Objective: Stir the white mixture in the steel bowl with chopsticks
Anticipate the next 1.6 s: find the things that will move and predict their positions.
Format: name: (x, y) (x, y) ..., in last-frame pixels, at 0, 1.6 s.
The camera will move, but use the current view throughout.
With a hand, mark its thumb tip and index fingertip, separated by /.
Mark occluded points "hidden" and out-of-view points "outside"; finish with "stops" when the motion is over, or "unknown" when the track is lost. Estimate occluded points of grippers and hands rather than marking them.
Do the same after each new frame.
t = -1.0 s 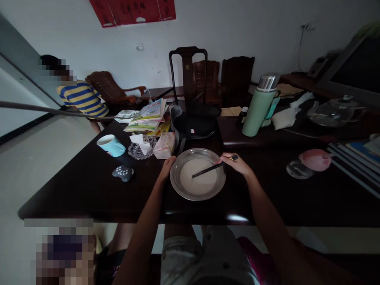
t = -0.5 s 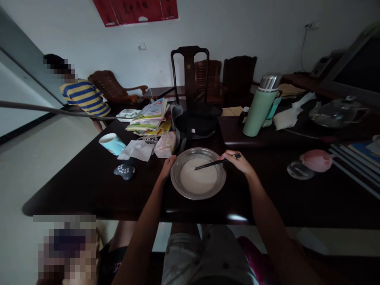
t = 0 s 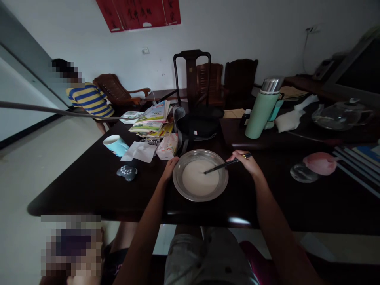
left hand: (179, 156)/(177, 161) (146, 194)/(155, 189)

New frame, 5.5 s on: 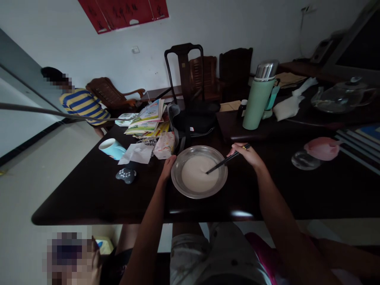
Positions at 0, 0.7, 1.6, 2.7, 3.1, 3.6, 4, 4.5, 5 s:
pair of black chopsticks: (227, 160) (226, 156) (225, 161) (222, 157) (220, 157) (227, 158) (227, 162) (219, 165) (218, 161)
right hand: (229, 145)/(228, 155) (227, 146)/(226, 154) (226, 147)/(225, 156) (226, 147)/(223, 154) (224, 148)/(221, 155) (228, 145)/(225, 152) (228, 146)/(225, 154) (223, 151)/(221, 158) (224, 150)/(221, 158)

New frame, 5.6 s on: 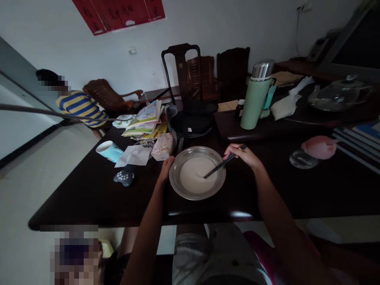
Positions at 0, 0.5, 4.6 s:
pair of black chopsticks: (225, 162) (218, 166) (221, 156)

